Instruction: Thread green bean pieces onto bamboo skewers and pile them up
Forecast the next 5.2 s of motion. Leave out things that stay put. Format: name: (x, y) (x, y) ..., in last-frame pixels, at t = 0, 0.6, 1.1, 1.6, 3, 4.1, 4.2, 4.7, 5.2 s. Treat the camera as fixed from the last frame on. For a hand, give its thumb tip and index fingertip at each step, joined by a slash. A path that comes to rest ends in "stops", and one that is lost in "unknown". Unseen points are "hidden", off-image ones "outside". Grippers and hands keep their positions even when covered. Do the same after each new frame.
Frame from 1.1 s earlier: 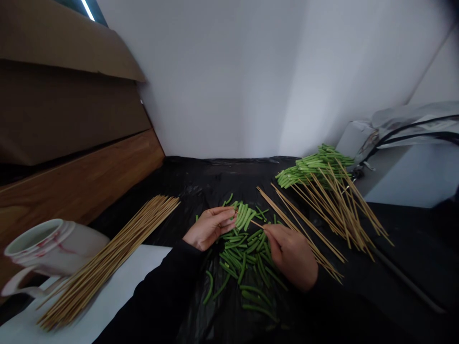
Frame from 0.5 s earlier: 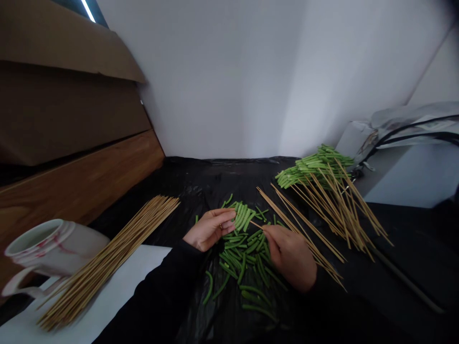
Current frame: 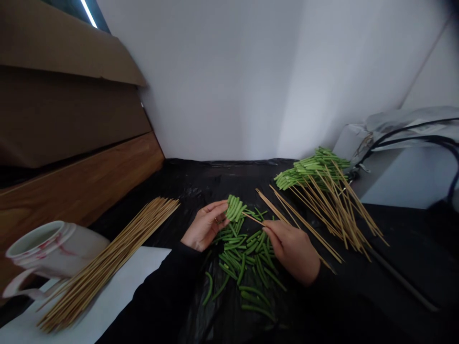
bamboo skewer loaded with green beans: (254, 219) (251, 214) (268, 194) (300, 197) hidden hidden hidden hidden hidden
left hand: (229, 206)/(229, 202) (215, 197)/(213, 194) (214, 197)/(216, 195) (217, 200)/(221, 197) (238, 222)/(241, 217) (236, 223)/(239, 221) (236, 223)/(239, 221) (238, 222)/(243, 219) (234, 225)/(240, 216)
right hand: (267, 229)/(261, 227) (274, 226)/(273, 231) (292, 216)/(290, 221) (311, 213)/(311, 217) (295, 214)/(288, 209) (295, 227)/(291, 232) (295, 226)/(293, 232) (280, 231)/(271, 233) (275, 233)/(264, 231)

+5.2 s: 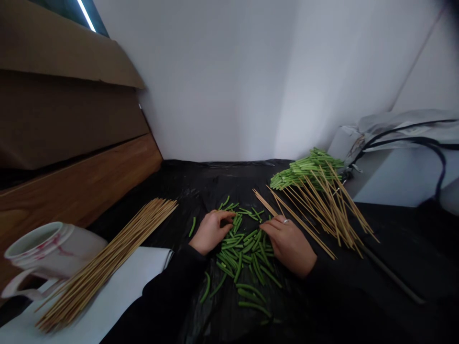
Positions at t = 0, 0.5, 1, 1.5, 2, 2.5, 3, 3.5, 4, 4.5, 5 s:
thin bamboo skewer: hidden hidden hidden (288, 223) (284, 225) (287, 210) (286, 206) (283, 217) (299, 234) (301, 239) (299, 246)
green bean piece: hidden hidden hidden hidden hidden hidden hidden hidden (247, 238) (241, 219) (236, 212)
left hand: (231, 225)/(237, 216) (234, 223)/(237, 219) (234, 222)/(237, 219) (233, 222)/(238, 219) (233, 222)/(237, 219) (233, 222)/(237, 219) (234, 222)/(237, 219) (240, 224)/(243, 223) (251, 238)/(252, 236) (244, 223)/(248, 217) (236, 214)/(237, 210)
right hand: (271, 232)/(261, 230) (285, 223)/(289, 226) (292, 222)/(294, 227) (294, 213)/(290, 218) (289, 230)/(293, 233) (293, 218)/(293, 222) (290, 209)/(284, 205) (288, 219)/(277, 211) (280, 225)/(268, 211) (274, 226)/(266, 215) (270, 234)/(258, 223)

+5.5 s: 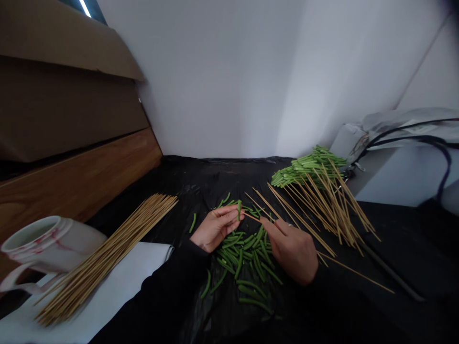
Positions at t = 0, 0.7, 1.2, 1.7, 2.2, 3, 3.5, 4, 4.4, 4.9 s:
thin bamboo skewer: (305, 246) (306, 249) (303, 250) (301, 253) (301, 255) (321, 243) (321, 241) (317, 242) (310, 238) (303, 244)
green bean piece: (239, 210) (240, 212) (240, 214) (241, 214) (244, 216) (275, 209) (274, 211) (271, 213) (272, 213) (261, 220)
green bean piece: hidden hidden hidden hidden hidden hidden hidden (253, 232) (244, 206) (236, 206)
left hand: (239, 213)/(240, 208) (241, 215)/(241, 211) (240, 215)/(239, 211) (242, 217)/(242, 213) (245, 220)/(243, 216) (263, 238)/(270, 229) (255, 230)/(257, 230) (260, 234)/(257, 235) (244, 215)/(246, 205) (236, 210)/(241, 204)
right hand: (273, 231)/(261, 219) (271, 233)/(260, 224) (267, 232)/(259, 229) (265, 232)/(259, 232) (265, 233)/(257, 233) (283, 213)/(279, 212) (280, 216)/(277, 215) (276, 218)/(274, 217) (277, 220)/(272, 215) (269, 228)/(263, 222)

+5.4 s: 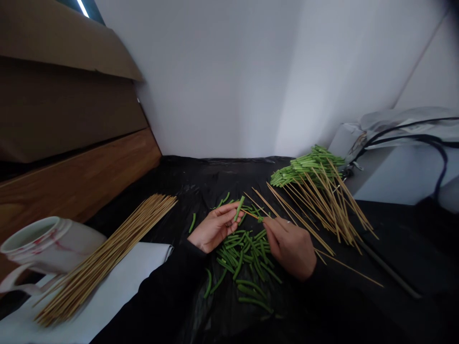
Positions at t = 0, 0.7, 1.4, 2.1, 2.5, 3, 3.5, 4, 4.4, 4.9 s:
thin bamboo skewer: (303, 244) (301, 245) (300, 249) (299, 252) (300, 253) (300, 255) (299, 255) (295, 248) (294, 241) (302, 235)
green bean piece: (260, 220) (259, 222) (257, 225) (257, 226) (258, 227) (258, 227) (257, 224) (256, 222) (258, 217) (269, 209)
green bean piece: (239, 208) (238, 212) (239, 214) (241, 215) (242, 216) (244, 218) (254, 222) (253, 221) (254, 215) (266, 207)
left hand: (238, 212)/(241, 205) (239, 211)/(240, 208) (241, 214)/(241, 212) (243, 216)/(243, 213) (245, 217)/(245, 215) (247, 219)/(247, 217) (256, 224)/(255, 224) (254, 223)/(254, 221) (253, 225)/(253, 219) (261, 249)/(276, 250)
right hand: (269, 228)/(262, 224) (268, 229)/(261, 227) (267, 232)/(260, 231) (266, 233)/(260, 236) (268, 234)/(261, 237) (267, 234)/(262, 239) (263, 232)/(260, 239) (262, 230)/(259, 236) (266, 227)/(260, 223) (277, 219)/(271, 213)

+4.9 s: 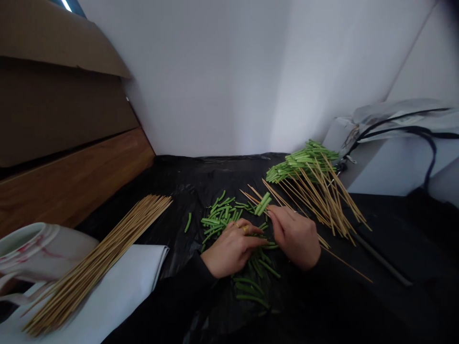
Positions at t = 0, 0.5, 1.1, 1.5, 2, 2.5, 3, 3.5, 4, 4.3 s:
thin bamboo skewer: (298, 230) (297, 230) (295, 236) (295, 240) (296, 241) (297, 241) (296, 244) (293, 246) stops
green bean piece: (265, 205) (265, 204) (258, 211) (254, 217) (253, 217) (254, 219) (254, 221) stops
green bean piece: (261, 204) (261, 203) (255, 210) (250, 215) (250, 216) (250, 217) (250, 219) stops
green bean piece: hidden (254, 246) (230, 205) (230, 206) (231, 207) (232, 208) (235, 210) (236, 212) stops
left hand: (257, 246)/(272, 246) (258, 249)/(261, 251) (234, 207)/(235, 206) (231, 206)/(234, 204) (233, 208)/(236, 205) (234, 210)/(234, 207) (237, 211)/(238, 210) (238, 213)/(239, 212) (241, 215)/(242, 215) (242, 216)/(242, 215)
right hand: (272, 215)/(266, 210) (273, 215)/(267, 209) (268, 221)/(260, 216) (265, 227)/(256, 220) (264, 227)/(256, 222) (264, 228)/(256, 225) (264, 229)/(258, 229) (264, 229)/(259, 234) stops

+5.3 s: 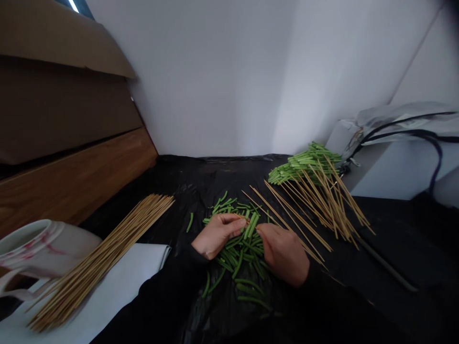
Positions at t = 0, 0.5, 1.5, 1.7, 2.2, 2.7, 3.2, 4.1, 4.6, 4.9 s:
thin bamboo skewer: (297, 252) (298, 251) (315, 242) (314, 241) (298, 240) (297, 242) (299, 244) (299, 244) (299, 246) (298, 248)
green bean piece: (254, 226) (254, 223) (271, 207) (272, 207) (259, 217) (257, 219) stops
green bean piece: (250, 225) (251, 222) (267, 204) (269, 204) (255, 215) (253, 217) stops
green bean piece: (246, 220) (247, 221) (262, 202) (264, 202) (250, 212) (248, 214) (249, 215) stops
green bean piece: hidden hidden (257, 248) (259, 238) (234, 206) (235, 208) (237, 208) (235, 207) (235, 208) (237, 210)
left hand: (248, 220)/(247, 221) (249, 219)/(251, 220) (264, 251)/(267, 250) (259, 242)/(266, 238) (236, 209)/(238, 205) (236, 209)/(238, 206) (238, 210)/(239, 208) (237, 209)/(239, 207) (238, 210)/(240, 209) (239, 211)/(242, 212)
right hand: (264, 234)/(259, 239) (263, 231)/(260, 237) (277, 214)/(273, 214) (278, 213)/(274, 213) (268, 225)/(260, 222) (267, 227)/(259, 224) (267, 228)/(260, 226) (267, 228)/(259, 227) (267, 229)/(259, 229) (266, 229)/(259, 231)

